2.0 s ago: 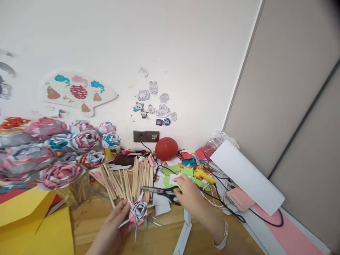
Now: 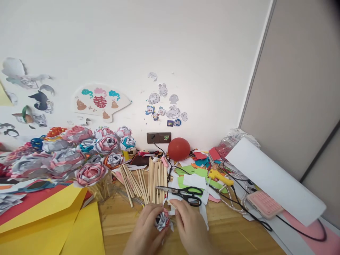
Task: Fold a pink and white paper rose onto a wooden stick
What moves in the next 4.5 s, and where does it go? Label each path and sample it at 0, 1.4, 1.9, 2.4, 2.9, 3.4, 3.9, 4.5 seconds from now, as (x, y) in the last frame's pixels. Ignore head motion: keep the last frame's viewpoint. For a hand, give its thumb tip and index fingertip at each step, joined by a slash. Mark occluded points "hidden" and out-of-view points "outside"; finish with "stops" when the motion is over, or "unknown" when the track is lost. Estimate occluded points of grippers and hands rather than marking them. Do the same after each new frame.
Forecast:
thin wooden stick: (169, 203) (163, 207) (164, 209) (163, 212) (168, 211) (168, 213) stops
right hand: (180, 211)/(170, 202) (174, 214)/(164, 208) (171, 211)/(165, 214) (170, 215)/(164, 216) (168, 213)/(168, 213) (170, 214)/(168, 215) stops

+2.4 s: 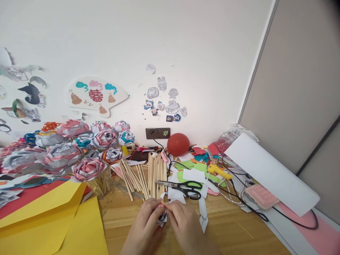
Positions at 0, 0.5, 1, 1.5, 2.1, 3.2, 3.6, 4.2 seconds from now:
thin wooden stick: (164, 205) (168, 205) (169, 207) (168, 207) (168, 208) (167, 209) (182, 202) (180, 201)
left hand: (161, 215)/(166, 208) (159, 216)/(166, 208) (159, 216)/(165, 208) (160, 216)/(166, 208) (160, 216)/(166, 208) (159, 217)/(167, 209) (162, 219)/(165, 202) (159, 217)/(160, 199)
right hand: (170, 208)/(165, 209) (169, 206)/(169, 206) (171, 207)/(168, 208) (171, 207)/(168, 210) (172, 208)/(167, 208) (171, 210)/(167, 206) (174, 198)/(171, 203) (167, 204)/(168, 207)

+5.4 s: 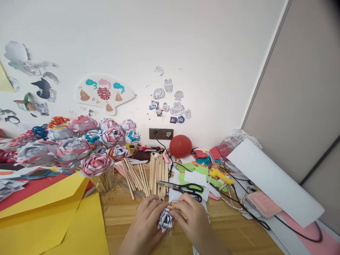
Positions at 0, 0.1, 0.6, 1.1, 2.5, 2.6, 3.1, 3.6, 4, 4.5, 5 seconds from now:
thin wooden stick: (173, 208) (173, 209) (172, 209) hidden (175, 208) (176, 210) (175, 211) (180, 208) (181, 208) (183, 201) (174, 208)
left hand: (164, 220)/(170, 205) (165, 220)/(170, 206) (162, 220)/(171, 207) (162, 220)/(170, 207) (163, 218)/(169, 205) (162, 219)/(169, 205) (162, 219)/(169, 205) (164, 222)/(170, 206) (163, 221)/(170, 206) (163, 220)/(171, 209) (160, 213)/(159, 206)
right hand: (174, 209)/(171, 208) (173, 209)/(170, 211) (174, 211)/(171, 212) (175, 212)/(170, 212) (175, 210)/(173, 206) (176, 210)/(173, 208) (176, 210)/(172, 209) (174, 207)/(174, 212) (173, 207)/(176, 218) (177, 201)/(177, 205) (176, 210)/(170, 207)

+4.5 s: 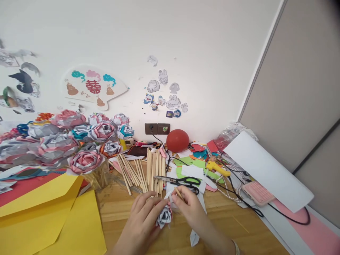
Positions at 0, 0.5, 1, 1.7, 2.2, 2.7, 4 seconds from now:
pink and white paper rose: (164, 215) (158, 210) (161, 213) (160, 215) (162, 215) (162, 215) (162, 211)
thin wooden stick: (180, 195) (170, 202) (177, 208) (173, 208) (171, 206) (178, 203) (183, 195)
left hand: (159, 214)/(167, 204) (156, 208)/(154, 201) (158, 210)/(159, 207) (158, 211)/(159, 208) (159, 213)/(161, 209) (159, 212)/(161, 209) (161, 215)/(163, 203)
right hand: (173, 196)/(173, 199) (172, 204)/(166, 202) (170, 203)/(169, 211) (169, 206)/(167, 211) (169, 205)/(168, 210) (171, 203)/(170, 204) (180, 192)/(174, 197)

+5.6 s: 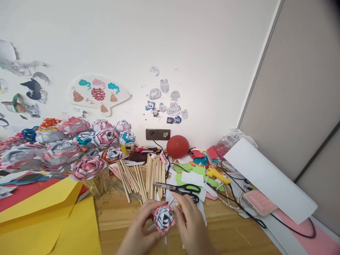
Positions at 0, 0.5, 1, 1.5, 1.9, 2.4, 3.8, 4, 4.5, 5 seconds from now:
thin wooden stick: (175, 198) (169, 204) (172, 209) (170, 208) (172, 208) (169, 209) (174, 208) (174, 209) (172, 213) (184, 202)
left hand: (166, 227)/(166, 207) (163, 227)/(166, 208) (164, 230)/(168, 209) (163, 229)/(167, 210) (163, 229)/(167, 211) (164, 230)/(168, 212) (164, 230)/(167, 212) (163, 230)/(167, 211) (162, 229)/(167, 211) (164, 226)/(160, 199)
right hand: (178, 206)/(171, 194) (176, 209)/(167, 204) (174, 211)/(169, 212) (174, 211)/(168, 212) (175, 210)/(171, 213) (174, 210)/(169, 214) (172, 209)/(171, 213) (173, 210)/(171, 214) (174, 212)/(166, 213) (174, 201)/(176, 209)

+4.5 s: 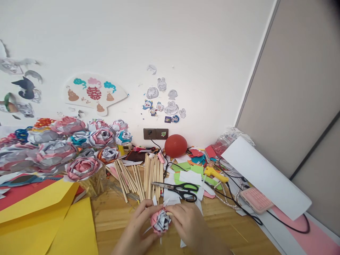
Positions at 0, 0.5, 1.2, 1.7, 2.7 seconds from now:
pink and white paper rose: (160, 221) (160, 214) (154, 213) (158, 221) (158, 222)
thin wooden stick: (169, 212) (181, 201) (168, 204) (167, 210) (164, 209)
left hand: (159, 228)/(165, 210) (161, 225)/(157, 198) (159, 219)/(157, 199) (149, 226)/(160, 205) (150, 226)/(160, 205)
right hand: (171, 212)/(163, 212) (171, 201)/(174, 208) (175, 209)/(166, 206) (167, 212)/(165, 216) (168, 214)/(162, 213)

